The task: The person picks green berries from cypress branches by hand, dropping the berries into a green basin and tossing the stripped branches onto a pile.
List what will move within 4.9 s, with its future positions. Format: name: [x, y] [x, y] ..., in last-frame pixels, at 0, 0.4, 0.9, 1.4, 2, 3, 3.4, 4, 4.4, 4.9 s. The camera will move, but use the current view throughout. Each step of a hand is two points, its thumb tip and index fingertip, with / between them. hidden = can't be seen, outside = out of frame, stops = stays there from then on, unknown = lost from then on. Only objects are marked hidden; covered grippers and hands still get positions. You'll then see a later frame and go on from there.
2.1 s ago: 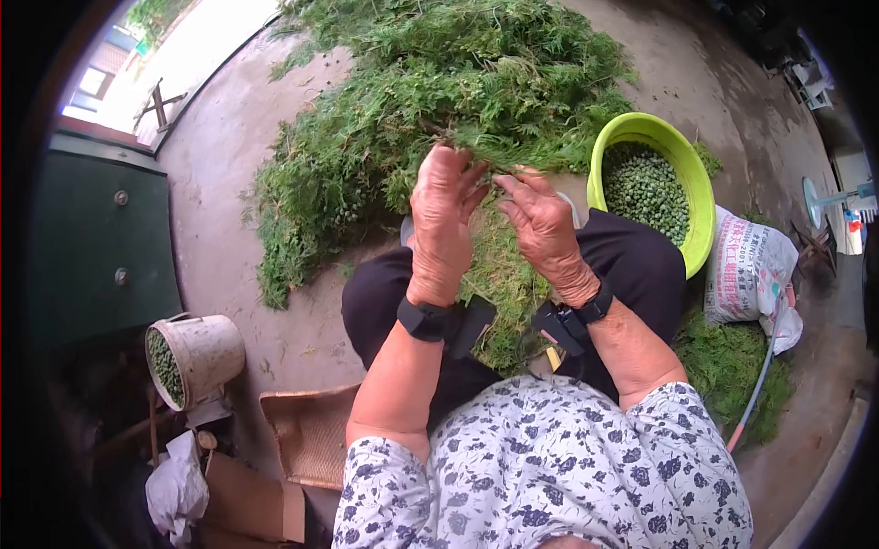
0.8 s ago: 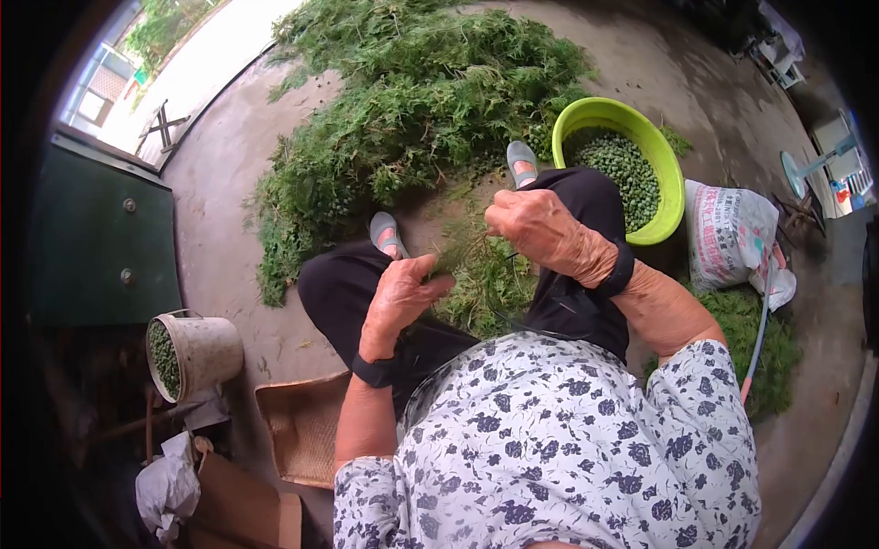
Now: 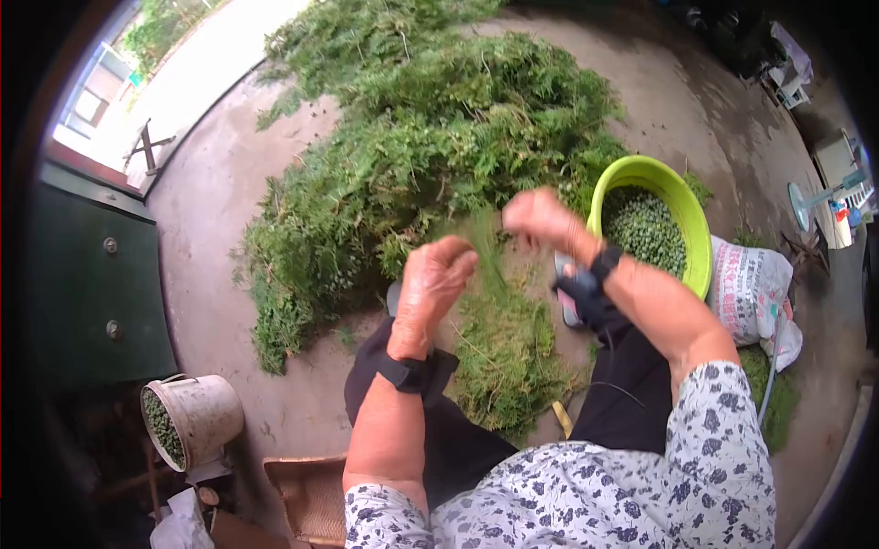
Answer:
cypress branch with berries: hidden hidden [513, 191] [511, 197] [484, 186] [445, 203] [452, 198] [468, 193] [456, 189] [455, 190]
left hand: [471, 258]/[471, 254] [509, 284]/[503, 274] [529, 293]/[526, 280] [496, 238]/[497, 229] [485, 225]/[479, 183] [420, 184]/[432, 184] [450, 188]/[454, 180] [484, 208]/[452, 193] [469, 202]/[449, 188] [473, 200]/[459, 192]
right hand: [508, 221]/[511, 226] [575, 180]/[573, 178] [523, 210]/[528, 204] [496, 224]/[498, 216] [482, 245]/[481, 232] [545, 182]/[536, 191] [529, 181]/[522, 177] [567, 159]/[562, 152] [539, 169]/[526, 184] [528, 185]/[512, 184]

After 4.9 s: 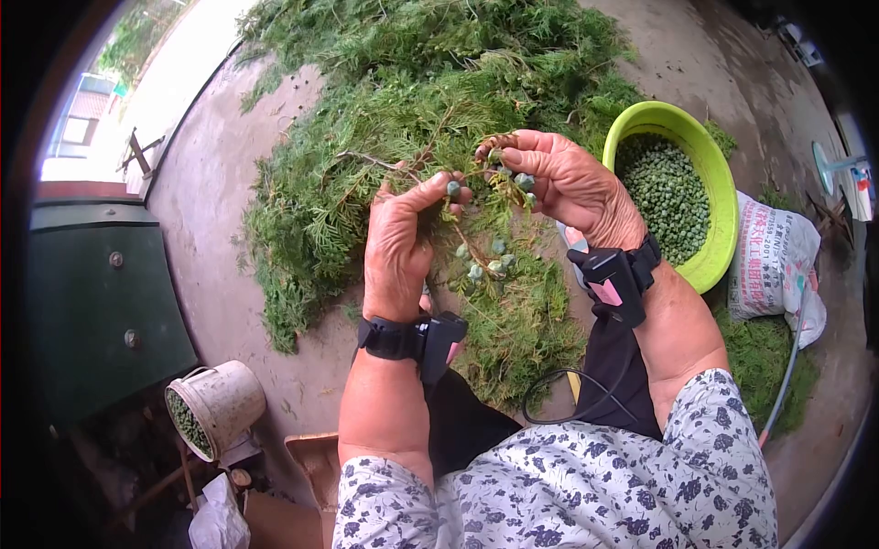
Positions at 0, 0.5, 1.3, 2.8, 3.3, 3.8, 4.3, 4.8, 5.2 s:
cypress branch with berries: [423, 162] [418, 164] [404, 159] [431, 167] [432, 169] [461, 170] [531, 262] [562, 334] [530, 419]
handful of green berries: hidden [551, 113] [528, 168] [545, 169] [529, 176] [583, 181] [734, 202] hidden hidden
left hand: [441, 175]/[428, 164] [442, 180]/[423, 175] [426, 174]/[407, 156] [474, 179]/[475, 171] [492, 184]/[495, 178] [484, 184]/[483, 181] [526, 279]/[538, 269] [575, 367]/[586, 331] [577, 446]/[581, 433]
right hand: [505, 152]/[486, 150] [557, 109]/[546, 102] [521, 138]/[502, 153] [517, 168]/[514, 171] [498, 181]/[502, 181] [589, 153]/[579, 153] [789, 203]/[737, 187] [808, 292]/[796, 264] [680, 464]/[688, 424]

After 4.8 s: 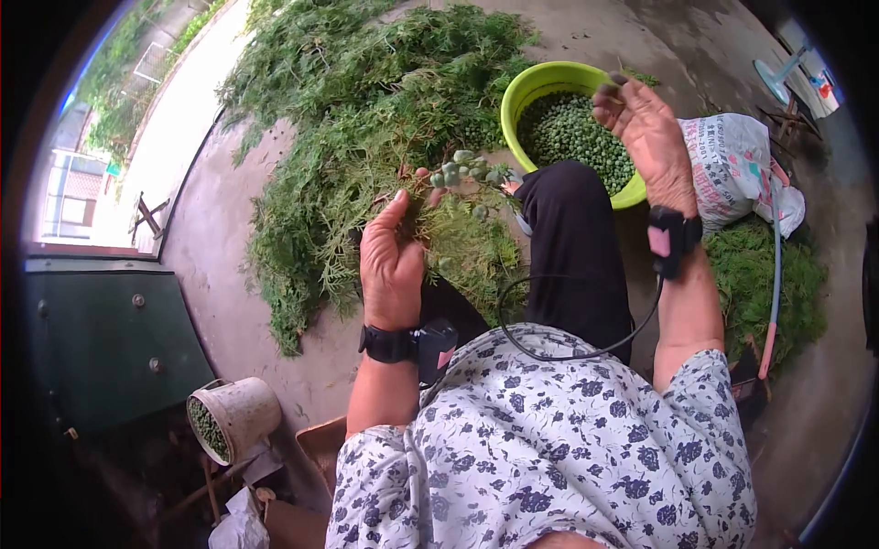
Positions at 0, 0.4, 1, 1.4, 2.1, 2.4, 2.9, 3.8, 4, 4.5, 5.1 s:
cypress branch with berries: [405, 189] [373, 233] [390, 239] [406, 233] [387, 227] [370, 233] [379, 219] [378, 222] [378, 220] [373, 223] [385, 221]
handful of green berries: hidden hidden hidden hidden hidden [509, 159] [504, 178] [494, 217] [491, 211] [485, 194] [509, 182]
left hand: [401, 193]/[410, 176] [407, 237]/[403, 223] [426, 243]/[407, 229] [422, 234]/[411, 225] [423, 226]/[404, 216] [397, 229]/[391, 225] [415, 209]/[415, 206] [421, 224]/[405, 216] [428, 225]/[412, 217] [418, 222]/[401, 215] [430, 223]/[416, 219]
right hand: [631, 87]/[611, 79] [482, 215]/[471, 181] [481, 245]/[476, 218] [469, 223]/[466, 200] [465, 206]/[466, 192] [514, 159]/[500, 153] [478, 194]/[473, 198] [477, 189]/[474, 211] [466, 202]/[470, 221] [474, 209]/[470, 200] [504, 170]/[493, 172]

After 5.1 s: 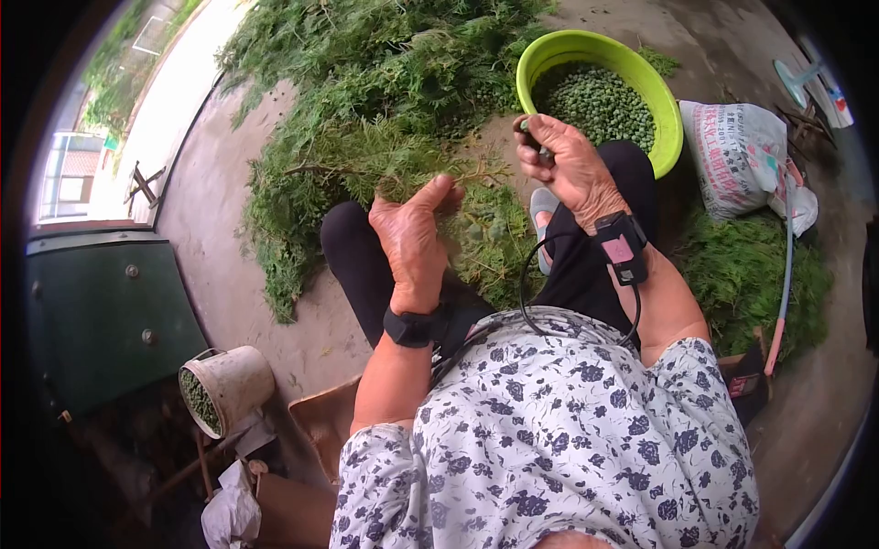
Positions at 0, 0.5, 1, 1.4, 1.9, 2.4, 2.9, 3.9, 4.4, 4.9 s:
cypress branch with berries: [391, 172] [408, 170] [425, 163] [473, 165] [500, 162] [518, 159] [518, 158] [443, 171] [400, 160] [399, 160]
left hand: [443, 176]/[427, 171] [449, 182]/[441, 178] [454, 171]/[451, 165] [523, 179]/[485, 165] [556, 192]/[484, 149] [563, 196]/[506, 150] [564, 197]/[515, 150] [440, 172]/[458, 171] [413, 165]/[429, 160] [416, 170]/[431, 161]
right hand: [529, 124]/[516, 126] [685, 50]/[653, 63] [569, 64]/[555, 68] [551, 52]/[542, 53] [518, 57]/[519, 56] [503, 66]/[504, 59] [534, 87]/[523, 89] [557, 88]/[546, 89] [533, 103]/[522, 108] [497, 166]/[488, 173]

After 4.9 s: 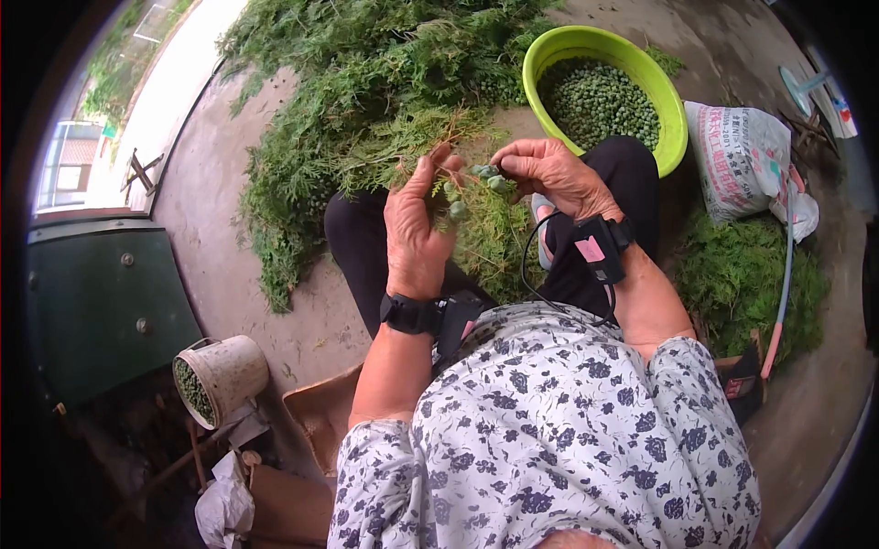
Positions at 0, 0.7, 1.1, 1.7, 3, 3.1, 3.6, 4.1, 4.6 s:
cypress branch with berries: [405, 148] [395, 148] [390, 156] [385, 164] [380, 168] [380, 168] [376, 166] [362, 169] [375, 156]
handful of green berries: hidden hidden hidden [496, 152] [509, 173] [502, 187] [535, 160] hidden hidden
left hand: [423, 159]/[439, 150] [438, 167]/[422, 147] [437, 169]/[428, 153] [437, 169]/[435, 160] [415, 171]/[406, 163] [420, 174]/[410, 163] [414, 171]/[401, 161] [404, 167]/[396, 164] [423, 161]/[410, 157]
right hand: [506, 157]/[495, 165] [499, 188]/[467, 163] [500, 194]/[475, 168] [496, 165]/[488, 146] [505, 150]/[491, 153] [491, 163]/[483, 167] [529, 133]/[524, 141] [490, 189]/[485, 172] [505, 154]/[497, 151]

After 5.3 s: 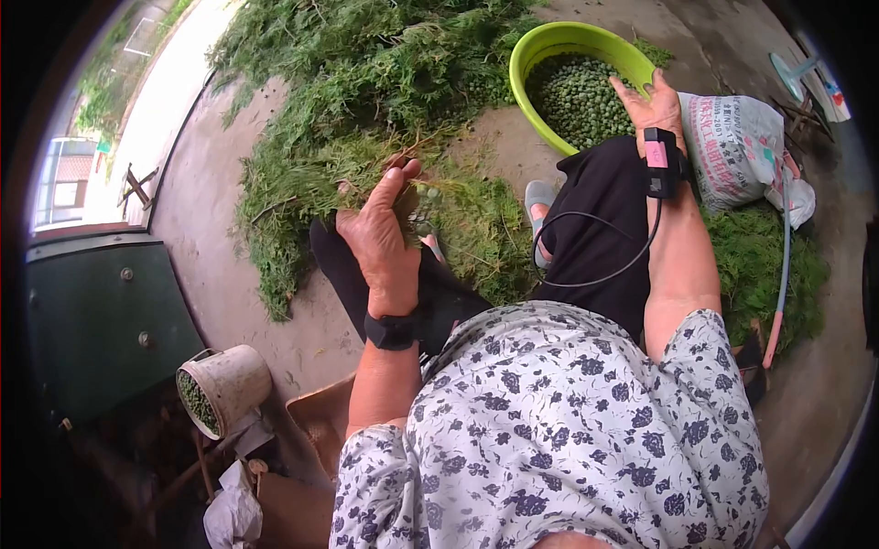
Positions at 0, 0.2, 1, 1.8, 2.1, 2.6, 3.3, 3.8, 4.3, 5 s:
cypress branch with berries: [354, 172] [355, 169] [362, 169] [370, 159] [374, 153] [403, 136] [397, 144] [410, 153] [411, 155] [415, 166]
left hand: [395, 168]/[398, 160] [401, 159]/[393, 155] [404, 165]/[403, 160] [376, 154]/[403, 139] [364, 161]/[383, 168] [398, 172]/[428, 168] [370, 186]/[389, 167] [373, 173]/[391, 161] [428, 177]/[439, 167] [409, 174]/[413, 164]
right hand: [651, 68]/[634, 65] [571, 91]/[556, 95] [451, 190]/[454, 207] [450, 201]/[441, 210] [440, 214]/[435, 212] [474, 243]/[462, 239] [518, 151]/[510, 149] [492, 149]/[482, 157] [453, 201]/[457, 209] [465, 200]/[470, 200]

